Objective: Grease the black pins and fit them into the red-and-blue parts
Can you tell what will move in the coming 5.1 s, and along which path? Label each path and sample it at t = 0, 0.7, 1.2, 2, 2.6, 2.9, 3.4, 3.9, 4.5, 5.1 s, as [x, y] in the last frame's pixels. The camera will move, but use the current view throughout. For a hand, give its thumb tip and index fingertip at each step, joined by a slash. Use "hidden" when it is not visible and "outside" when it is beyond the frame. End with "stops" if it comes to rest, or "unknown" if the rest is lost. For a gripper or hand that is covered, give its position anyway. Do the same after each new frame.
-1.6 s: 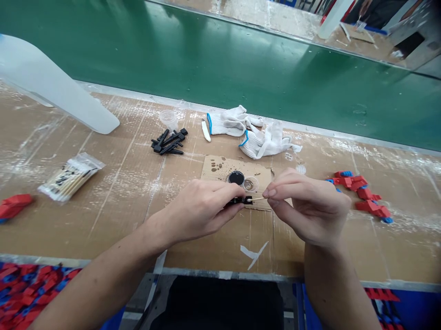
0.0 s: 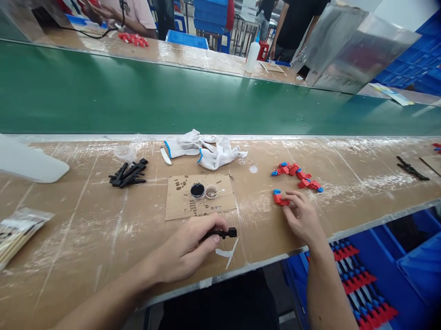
black plastic pin: [220, 233] [227, 228] [229, 235] [223, 241] [226, 243] [232, 242] [234, 241] [230, 242] [232, 246] [234, 244]
red-and-blue plastic part: [281, 198] [252, 246] [245, 252] [244, 256] [245, 260] [246, 261] [247, 257] [250, 254] [251, 258] [251, 259]
left hand: [215, 235]/[225, 238] [225, 235]/[235, 227] [238, 272]/[231, 244] [236, 279]/[225, 247] [236, 283]/[228, 257] [238, 284]/[229, 260] [239, 275]/[230, 262] [240, 278]/[237, 238] [238, 273]/[239, 242] [237, 268]/[239, 241]
right hand: [282, 203]/[279, 199] [254, 256]/[259, 228] [247, 260]/[250, 226] [245, 265]/[249, 244] [244, 270]/[254, 243] [242, 272]/[250, 242] [240, 272]/[250, 237] [236, 269]/[241, 237] [236, 270]/[242, 238] [234, 273]/[243, 238]

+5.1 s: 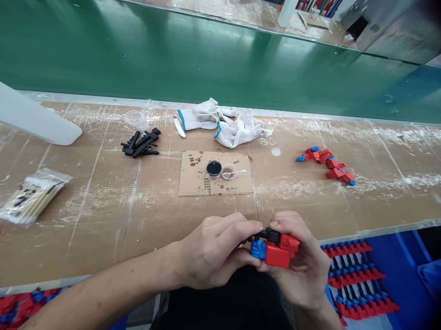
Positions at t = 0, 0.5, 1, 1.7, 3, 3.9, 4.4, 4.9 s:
black plastic pin: [259, 235] [261, 240] [262, 239] [259, 240] [234, 268] [225, 267] [230, 270] [252, 296]
red-and-blue plastic part: [275, 252] [276, 257] [277, 255] [268, 253] [260, 281] [260, 293] [239, 276] [272, 315]
left hand: [264, 263]/[266, 233] [265, 272]/[262, 236] [266, 269]/[264, 234] [258, 265]/[263, 242] [273, 323]/[269, 268] outside/[267, 274] unknown
right hand: [256, 264]/[271, 230] [260, 271]/[272, 236] [261, 267]/[273, 232] [253, 263]/[260, 238] [244, 287]/[254, 266] [252, 309]/[268, 282] [231, 296]/[243, 252] [249, 323]/[254, 275]

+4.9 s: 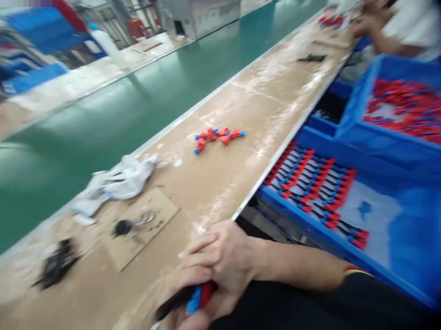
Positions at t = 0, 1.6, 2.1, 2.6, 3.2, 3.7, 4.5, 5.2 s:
black plastic pin: [178, 300] [344, 214] [342, 215] hidden hidden hidden hidden hidden
cotton swab: [146, 216] [146, 216] [146, 216] [146, 216] [146, 216] [146, 216] [145, 211] [129, 217]
red-and-blue plastic part: [202, 295] [356, 222] [356, 223] hidden hidden hidden hidden hidden
black plastic pin: hidden hidden hidden hidden hidden [50, 275] [56, 259] [68, 252]
red-and-blue plastic part: [200, 147] [200, 147] [200, 147] [200, 147] [198, 146] hidden hidden [150, 194]
right hand: [182, 322]/[189, 278] [350, 216]/[351, 213] [356, 215]/[358, 212] [357, 182]/[337, 189] [198, 147]/[199, 144] unknown

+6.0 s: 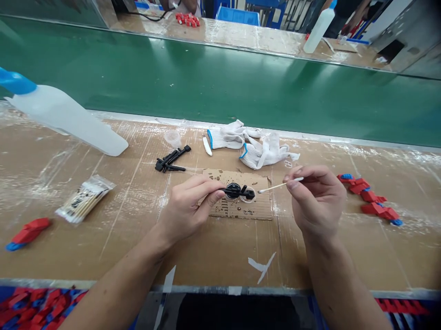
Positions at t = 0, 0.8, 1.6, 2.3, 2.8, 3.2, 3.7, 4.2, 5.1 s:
cotton swab: [280, 185] [256, 189] [262, 186] [280, 185] [272, 197] [264, 202] [263, 207] [263, 209] [266, 210]
black plastic pin: [236, 192] [207, 176] [221, 184] [230, 192] [236, 201] [234, 200] [234, 205] stops
left hand: [222, 191]/[228, 190] [194, 171]/[199, 170] [200, 180]/[207, 180] [212, 187]/[220, 188] [220, 196]/[225, 196] [222, 196]/[227, 197] [223, 201]/[229, 200] stops
right hand: [288, 179]/[295, 179] [262, 187]/[261, 187] [266, 180]/[268, 179] [285, 180]/[292, 178] [277, 194]/[283, 191] [271, 202]/[273, 198] [269, 209]/[272, 204] [272, 213]/[271, 212] [272, 212]/[279, 209]

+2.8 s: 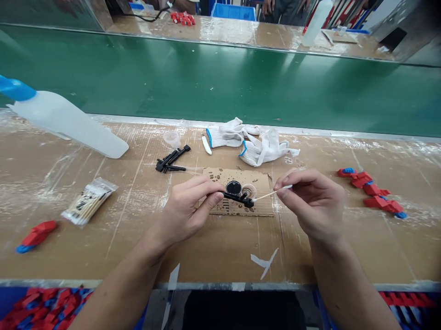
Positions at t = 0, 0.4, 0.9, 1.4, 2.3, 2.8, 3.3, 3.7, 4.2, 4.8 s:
cotton swab: [271, 193] [264, 198] [263, 203] [263, 205] [266, 206] [266, 207] [267, 206] [269, 207] [273, 203] [260, 192]
black plastic pin: [236, 198] [234, 198] [234, 202] [234, 202] [234, 202] [234, 202] [234, 202] [235, 203] [235, 203] [224, 196]
left hand: [220, 194]/[225, 194] [222, 194]/[227, 194] [222, 198]/[229, 198] [221, 197]/[227, 195] [220, 197]/[226, 197] [220, 198]/[225, 196] [220, 198]/[225, 196] [221, 199]/[226, 197] [218, 198]/[225, 197] [206, 190]/[215, 192]
right hand: [276, 190]/[282, 187] [271, 198]/[272, 194] [269, 205]/[271, 200] [272, 209]/[270, 208] [272, 208]/[278, 204] [273, 209]/[278, 205] [273, 208]/[278, 205] [274, 209]/[278, 205] [283, 202]/[291, 197] [318, 192]/[317, 168]

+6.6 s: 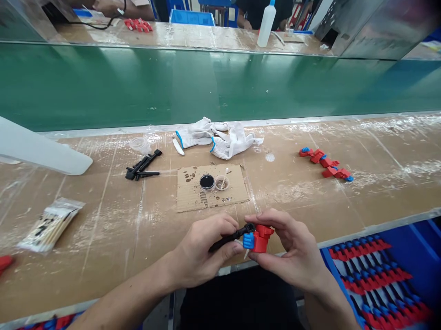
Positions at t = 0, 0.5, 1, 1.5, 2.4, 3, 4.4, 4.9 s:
black plastic pin: [233, 237] [235, 231] [240, 237] [248, 241] [248, 255] [253, 260] [245, 241] [241, 227]
red-and-blue plastic part: [258, 238] [277, 240] [283, 202] [282, 201] [282, 201] [282, 201] [282, 201] [270, 249]
left hand: [244, 249]/[240, 243] [236, 239]/[238, 241] [242, 246]/[242, 242] [244, 238]/[245, 254] [244, 254]/[234, 273] [249, 265]/[247, 275] [247, 238]/[242, 248] [241, 227]/[240, 233]
right hand: [252, 254]/[254, 219] [282, 245]/[272, 224] [272, 217]/[274, 198] [255, 247]/[254, 233] [253, 263]/[244, 249] [257, 281]/[249, 259] [299, 198]/[304, 196] [276, 258]/[277, 228]

